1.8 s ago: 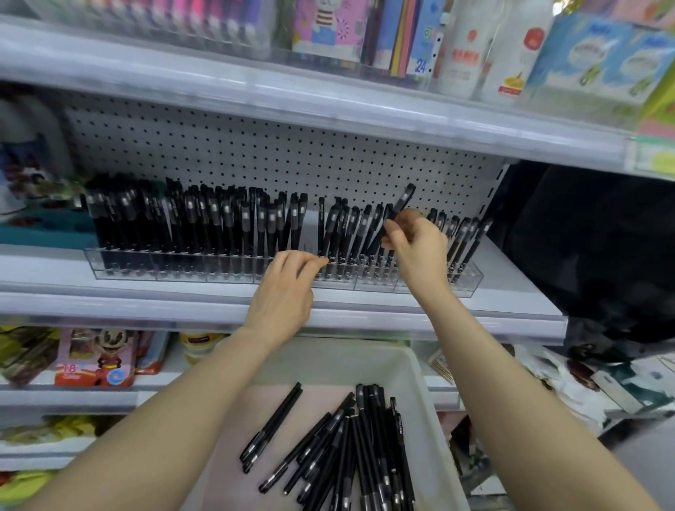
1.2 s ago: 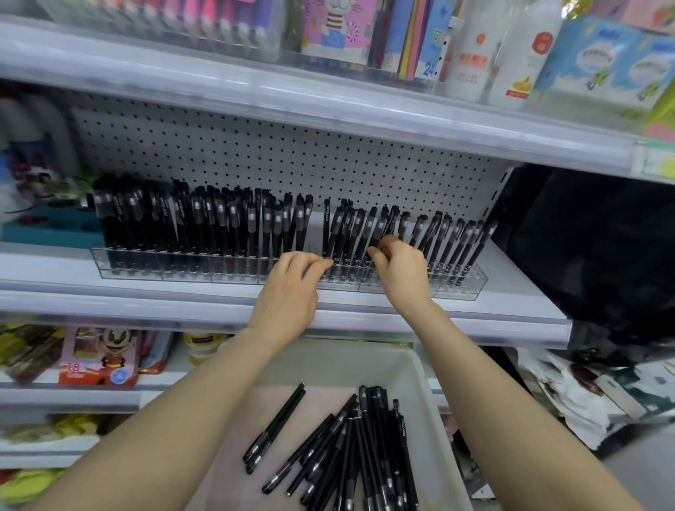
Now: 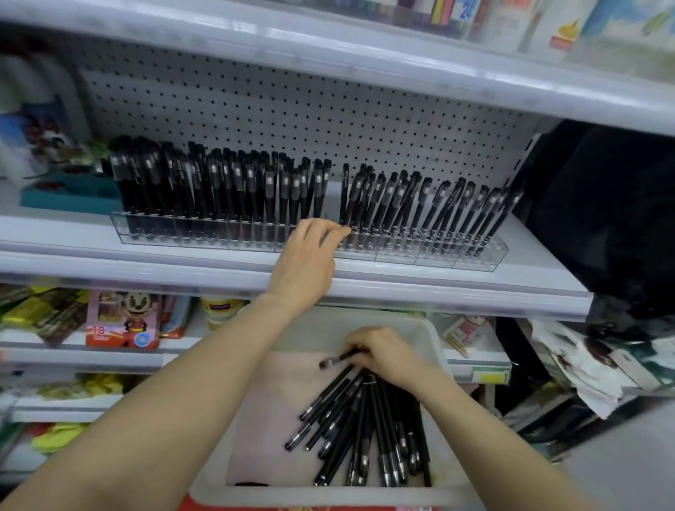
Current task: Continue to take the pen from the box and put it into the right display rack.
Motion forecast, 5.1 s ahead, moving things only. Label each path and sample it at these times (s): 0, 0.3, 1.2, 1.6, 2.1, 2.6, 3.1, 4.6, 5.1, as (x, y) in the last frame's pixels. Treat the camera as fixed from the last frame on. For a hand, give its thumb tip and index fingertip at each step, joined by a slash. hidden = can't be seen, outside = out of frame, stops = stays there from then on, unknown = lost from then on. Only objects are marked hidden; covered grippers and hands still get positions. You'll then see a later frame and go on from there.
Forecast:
black capped pen: (346, 355) (384, 273) (439, 188) (418, 203) hidden hidden hidden hidden hidden
black capped pen: (326, 392) (326, 392) (326, 392) (326, 392) (326, 392) (324, 399) (373, 296) hidden hidden
left hand: (317, 257)/(340, 229) (342, 247)/(352, 228) (352, 252)/(359, 228) (342, 254)/(360, 227) (339, 254)/(358, 228) stops
right hand: (352, 361)/(350, 356) (377, 281)/(371, 286) (442, 184)/(439, 183) (406, 207)/(406, 214) (371, 298)/(372, 296) (337, 385)/(327, 383) (377, 303)/(370, 300) (413, 231)/(428, 220) (317, 410)/(315, 399)

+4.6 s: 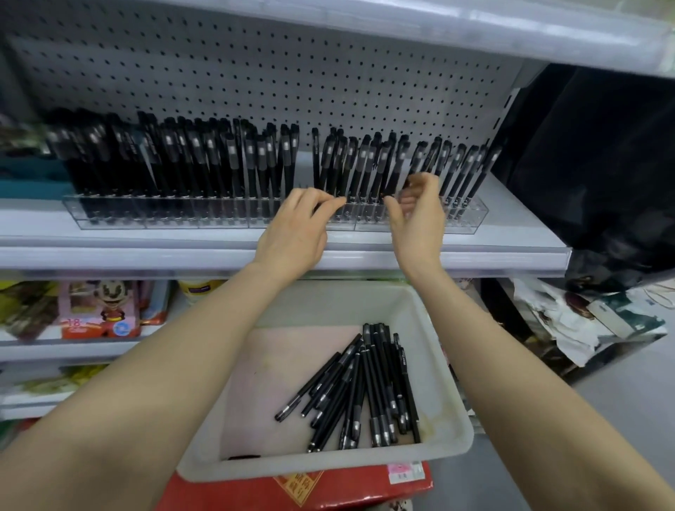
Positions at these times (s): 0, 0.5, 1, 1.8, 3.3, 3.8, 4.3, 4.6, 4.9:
black capped pen: (307, 387) (295, 398) (307, 335) (436, 145) hidden hidden hidden hidden hidden
black capped pen: hidden hidden hidden (342, 362) (329, 370) (346, 313) (462, 167) (435, 158) (421, 163)
left hand: (314, 226)/(334, 197) (314, 225)/(333, 197) (314, 227)/(334, 198) (314, 228)/(334, 198) (316, 229)/(334, 198) (314, 229)/(333, 198) (333, 220)/(346, 196) stops
right hand: (391, 197)/(405, 184) (306, 383)/(303, 373) (322, 340)/(314, 336) (418, 154)/(416, 156) (345, 361)/(340, 353) (368, 316)/(363, 308) (479, 148)/(475, 162) (440, 139)/(438, 151) (415, 161)/(416, 161)

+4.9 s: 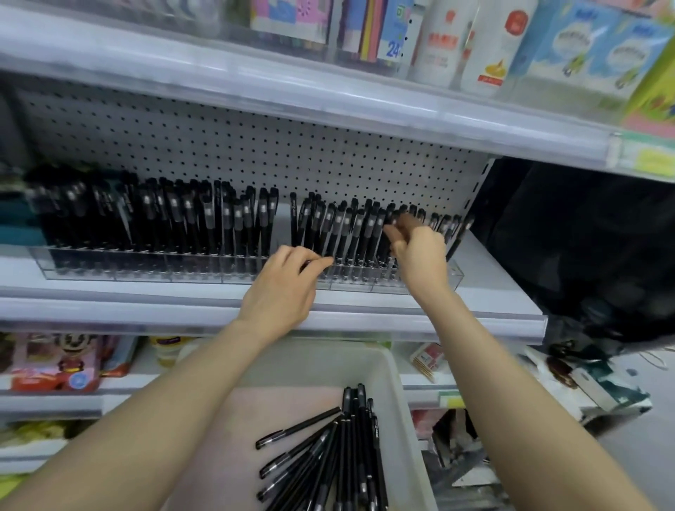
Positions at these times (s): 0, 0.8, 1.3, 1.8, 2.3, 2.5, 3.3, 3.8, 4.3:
black capped pen: (297, 428) (282, 436) (316, 375) (443, 223) (410, 236) (410, 236) hidden hidden hidden
black capped pen: hidden hidden hidden hidden hidden hidden (294, 454) (290, 468) (288, 467)
right hand: (391, 226)/(393, 225) (308, 411)/(304, 408) (320, 372)/(319, 365) (437, 227)/(439, 231) (401, 240)/(402, 240) (400, 245)/(403, 245) (322, 356)/(321, 354) (305, 457)/(304, 451) (301, 449)/(299, 436)

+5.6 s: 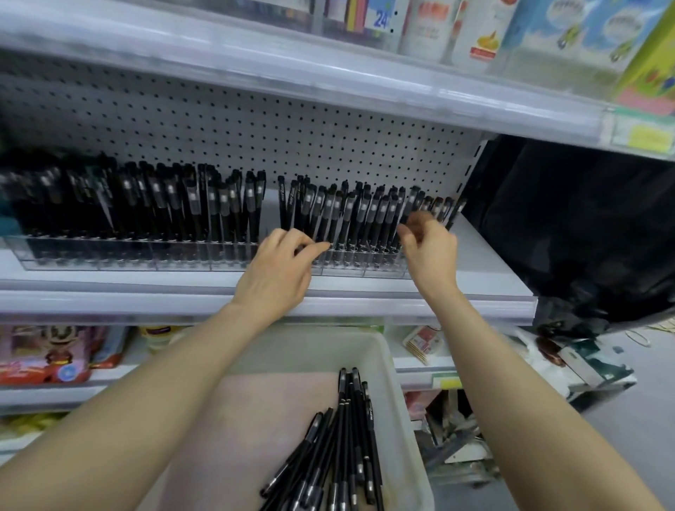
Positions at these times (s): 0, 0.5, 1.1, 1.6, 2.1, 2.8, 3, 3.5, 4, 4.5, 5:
black capped pen: hidden hidden hidden (298, 448) (343, 351) (433, 209) (421, 214) (420, 222) hidden hidden hidden
black capped pen: hidden hidden hidden (286, 430) (286, 430) (286, 430) (286, 430) (286, 430) (286, 430) (279, 417) (367, 307)
left hand: (302, 264)/(321, 240) (301, 263)/(320, 240) (300, 264)/(319, 240) (298, 265)/(319, 239) (302, 263)/(320, 240) (319, 263)/(336, 242) (319, 265)/(337, 242) (316, 266)/(335, 242) (316, 268)/(334, 242) (315, 267)/(334, 241) (326, 264)/(340, 241)
right hand: (403, 223)/(406, 221) (399, 231)/(402, 230) (309, 401)/(302, 397) (318, 432)/(315, 427) (348, 327)/(342, 319) (442, 195)/(444, 191) (426, 201)/(429, 199) (414, 217)/(411, 222) (331, 340)/(329, 338) (295, 417)/(296, 406) (364, 303)/(363, 300)

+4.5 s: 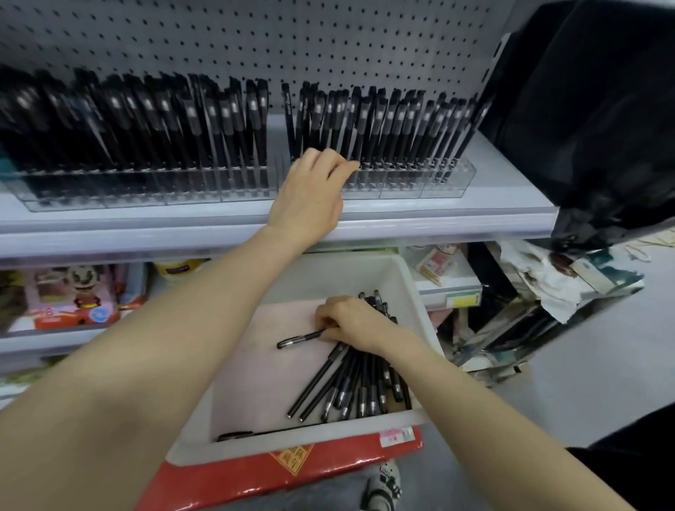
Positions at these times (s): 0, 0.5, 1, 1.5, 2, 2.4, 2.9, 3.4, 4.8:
black capped pen: (309, 336) (392, 221) (479, 110) (463, 129) hidden hidden hidden hidden hidden
black capped pen: (316, 379) (316, 379) (316, 379) (316, 379) (316, 379) (316, 379) (316, 380) (304, 324) (463, 130)
left hand: (330, 190)/(348, 160) (341, 185)/(354, 159) (344, 188)/(360, 160) (341, 190)/(359, 160) (342, 192)/(359, 160) (342, 192)/(359, 160) (339, 193)/(358, 160) (341, 192)/(359, 161) (347, 186)/(366, 161)
right hand: (322, 336)/(322, 327) (386, 221)/(384, 218) (466, 118)/(465, 119) (439, 146)/(439, 148) (440, 166)/(443, 160) (341, 327)/(334, 320) (342, 349)/(334, 340) (338, 321)/(337, 314) (466, 111)/(464, 114)

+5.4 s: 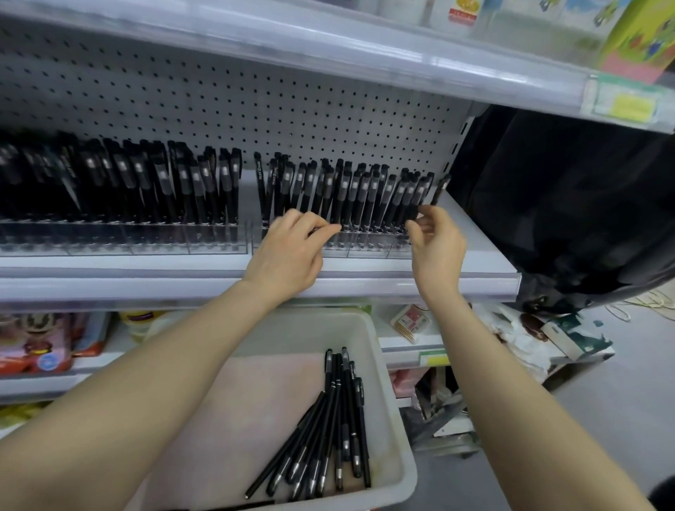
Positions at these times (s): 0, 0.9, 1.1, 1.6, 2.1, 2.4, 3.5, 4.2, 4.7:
black capped pen: hidden (279, 423) (300, 337) (318, 282) (447, 205) (439, 193) hidden hidden hidden
black capped pen: hidden (265, 425) (272, 408) (272, 408) (272, 408) (272, 408) (268, 407) (332, 310) (458, 198)
left hand: (314, 246)/(333, 224) (305, 248)/(325, 224) (291, 261)/(303, 239) (312, 256)/(311, 239) (310, 242)/(315, 219) (300, 242)/(313, 221) (301, 241)/(313, 220) (299, 241)/(313, 221) (305, 242)/(318, 223)
right hand: (414, 220)/(419, 211) (314, 408)/(313, 402) (325, 348)/(323, 345) (324, 298)/(323, 298) (450, 199)/(447, 203) (440, 192)/(438, 194) (301, 404)/(294, 393) (350, 293)/(354, 297) (485, 173)/(480, 181)

